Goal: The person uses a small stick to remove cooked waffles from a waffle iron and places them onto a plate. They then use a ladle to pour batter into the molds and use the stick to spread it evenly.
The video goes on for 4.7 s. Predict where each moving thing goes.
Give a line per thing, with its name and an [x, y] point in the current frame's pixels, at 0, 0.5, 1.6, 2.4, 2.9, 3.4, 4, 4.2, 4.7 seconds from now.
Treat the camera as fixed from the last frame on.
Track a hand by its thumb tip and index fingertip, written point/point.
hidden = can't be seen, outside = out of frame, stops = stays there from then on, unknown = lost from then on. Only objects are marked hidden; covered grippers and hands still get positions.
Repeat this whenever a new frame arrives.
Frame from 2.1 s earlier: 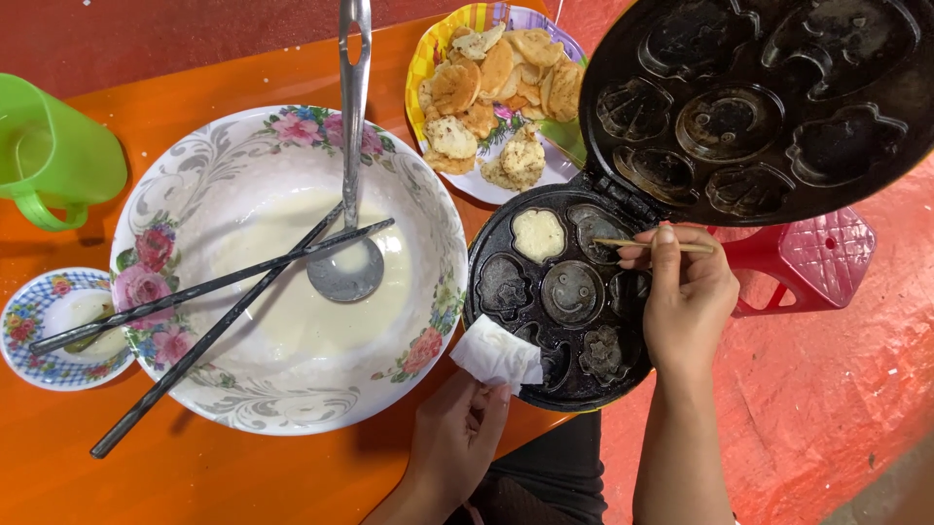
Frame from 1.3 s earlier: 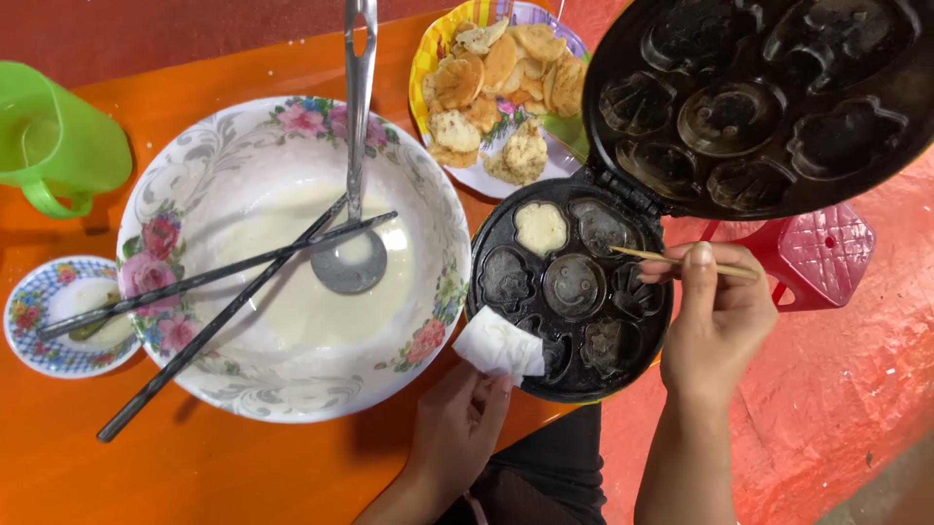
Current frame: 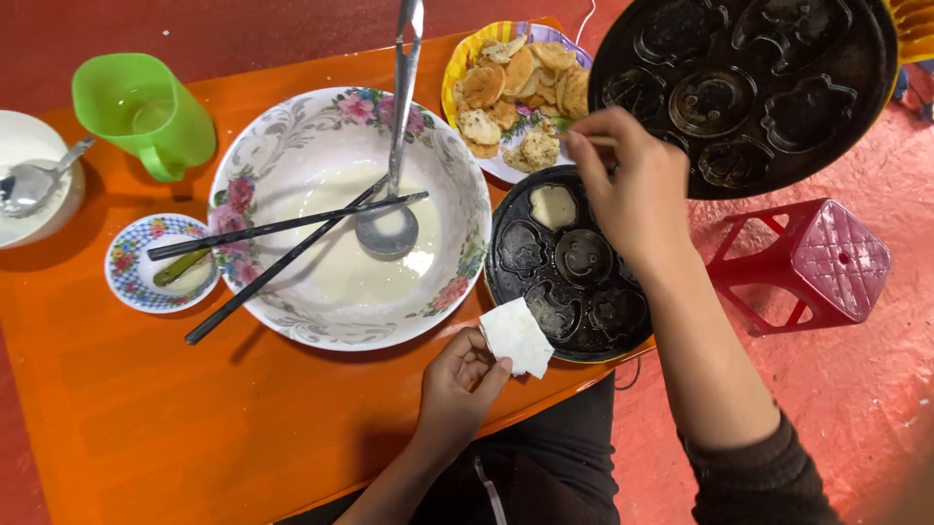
small bamboo stick: [595, 140] [558, 126] hidden [646, 205] [617, 189] [597, 199] [605, 196] stops
left hand: [512, 363]/[504, 361] [507, 363]/[500, 364] [507, 364]/[500, 364] [513, 360]/[505, 353] [525, 348]/[507, 342] [527, 355]/[493, 332] [529, 353]/[504, 333] [528, 349]/[506, 329] [530, 350]/[497, 314]
right hand: [575, 138]/[577, 139] [551, 142]/[545, 139] [539, 111]/[557, 124] [634, 189]/[643, 204] [603, 176]/[613, 190] [586, 186]/[588, 195] [591, 182]/[596, 191] stops

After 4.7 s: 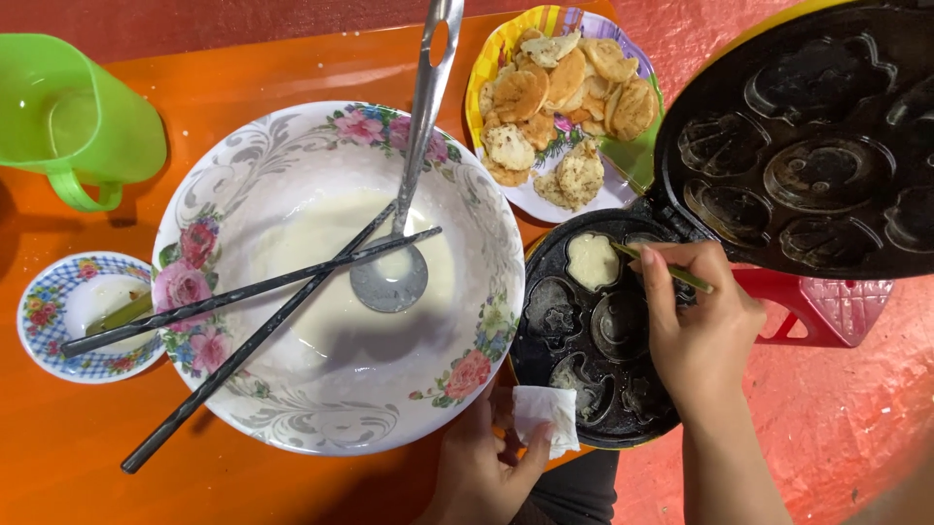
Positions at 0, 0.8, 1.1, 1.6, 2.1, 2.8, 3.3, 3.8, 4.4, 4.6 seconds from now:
small bamboo stick: [663, 267] [662, 264] [656, 266] [658, 259] [649, 253] [645, 248] [642, 248] [638, 250] stops
left hand: [549, 431]/[512, 379] [549, 429]/[511, 374] [549, 430]/[517, 389] [548, 432]/[516, 397] [546, 432]/[517, 396] [547, 430]/[515, 399] [545, 429]/[509, 390] [547, 429]/[517, 400] [546, 428]/[514, 401] [546, 428]/[509, 398]
right hand: [651, 250]/[655, 260] [646, 250]/[645, 259] [643, 250]/[637, 259] [642, 243]/[645, 259] [632, 239]/[630, 247] [630, 236]/[627, 244] [624, 236]/[624, 244] [623, 239]/[627, 250] stops

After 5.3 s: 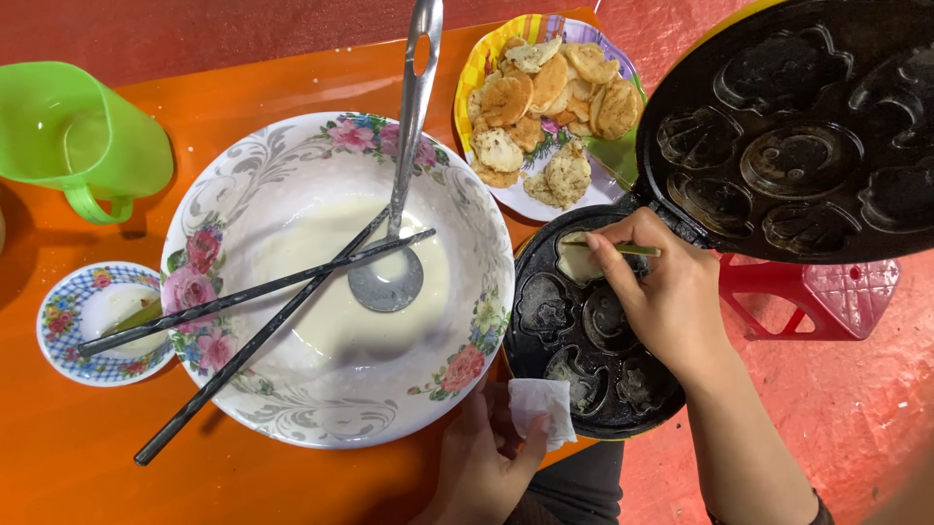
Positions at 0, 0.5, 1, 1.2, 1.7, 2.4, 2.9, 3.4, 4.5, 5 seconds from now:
small bamboo stick: [611, 246] [608, 249] [616, 254] [612, 258] [615, 262] [619, 274] [617, 277] [599, 286] [642, 281] [658, 283]
left hand: [543, 424]/[512, 392] [542, 422]/[504, 382] [541, 422]/[498, 377] [542, 422]/[501, 379] [542, 421]/[492, 369] [543, 423]/[497, 376] [540, 419]/[488, 363] [542, 419]/[487, 365] [543, 423]/[486, 362] [544, 424]/[483, 348]
right hand: [594, 239]/[601, 249] [592, 242]/[596, 252] [597, 245]/[601, 257] [597, 248]/[600, 258] [602, 251]/[605, 264] [602, 265]/[600, 274] [600, 266]/[600, 272] [574, 274]/[599, 294] [617, 284]/[629, 288] [630, 277]/[641, 293]

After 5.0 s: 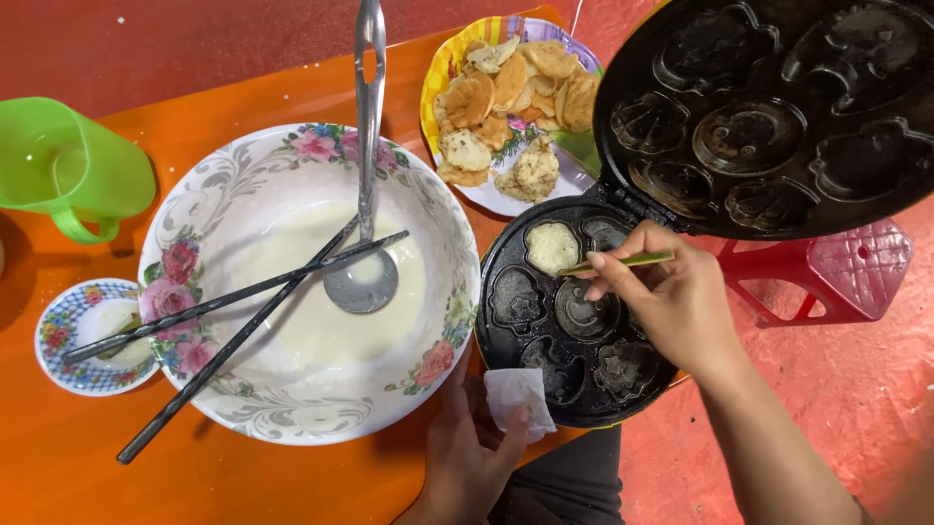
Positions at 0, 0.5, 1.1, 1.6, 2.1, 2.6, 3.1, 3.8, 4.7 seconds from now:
small bamboo stick: [617, 264] [582, 266] [583, 274] [565, 278] [570, 275] [577, 281] hidden hidden [566, 287]
left hand: [522, 412]/[462, 341] [523, 409]/[465, 340] [530, 420]/[473, 341] [530, 419]/[472, 343] [525, 415]/[469, 334] [524, 419]/[467, 335] [527, 419]/[467, 339] [525, 423]/[468, 338] [519, 415]/[499, 350]
right hand: [590, 260]/[602, 275] [626, 266]/[590, 268] [590, 280]/[594, 281] [584, 292]/[578, 279] [584, 286]/[588, 280] [589, 290]/[592, 288] [590, 276]/[615, 294] [582, 286]/[600, 298] [571, 296]/[580, 298]

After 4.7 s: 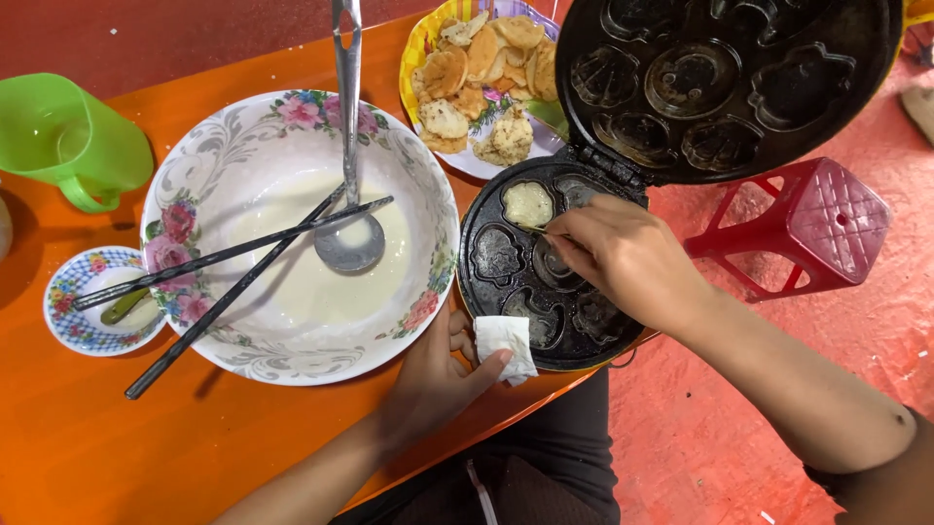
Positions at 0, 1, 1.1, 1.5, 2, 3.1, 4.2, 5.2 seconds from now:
small bamboo stick: [544, 230] hidden hidden hidden hidden [566, 222] [609, 229] [560, 211]
left hand: [507, 353]/[487, 302] [510, 354]/[454, 270] stops
right hand: [549, 238]/[557, 240] [541, 231]/[552, 244] [539, 231]/[549, 246] [544, 228]/[555, 246] [540, 226]/[555, 243] [537, 222]/[540, 215] [602, 225]/[601, 224] [545, 203]/[552, 215]

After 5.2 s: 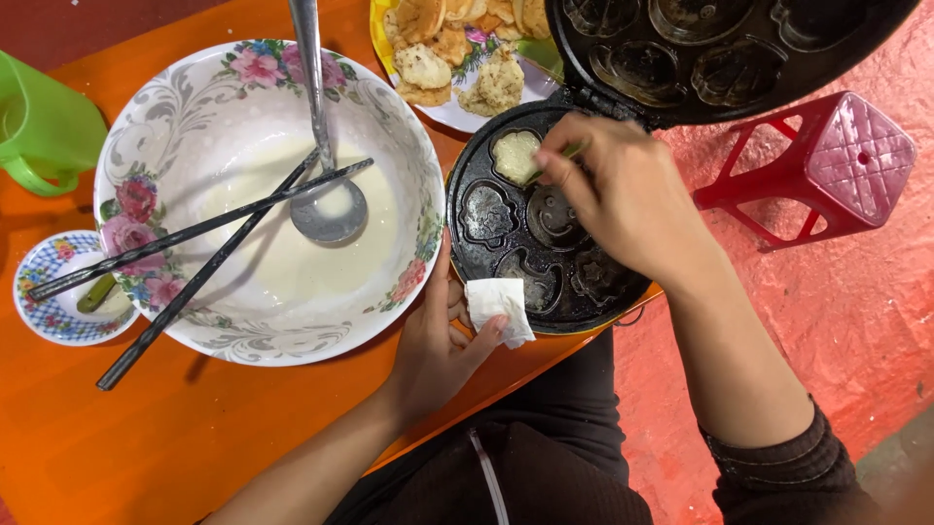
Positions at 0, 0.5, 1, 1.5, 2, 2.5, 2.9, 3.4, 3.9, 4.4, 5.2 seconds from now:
small bamboo stick: [553, 165] [588, 136] [574, 147] [572, 149] [581, 138] [574, 133] [579, 122] [584, 123] [573, 123] [533, 143] [577, 138]
right hand: [536, 156]/[545, 170] [572, 123]/[579, 128] [563, 138]/[569, 141] [562, 141]/[560, 143] [569, 135]/[565, 139] [565, 127]/[558, 130] [570, 120]/[567, 126] [563, 120]/[564, 127] [558, 122]/[559, 127] [541, 168]/[547, 174] [567, 131]/[567, 138]

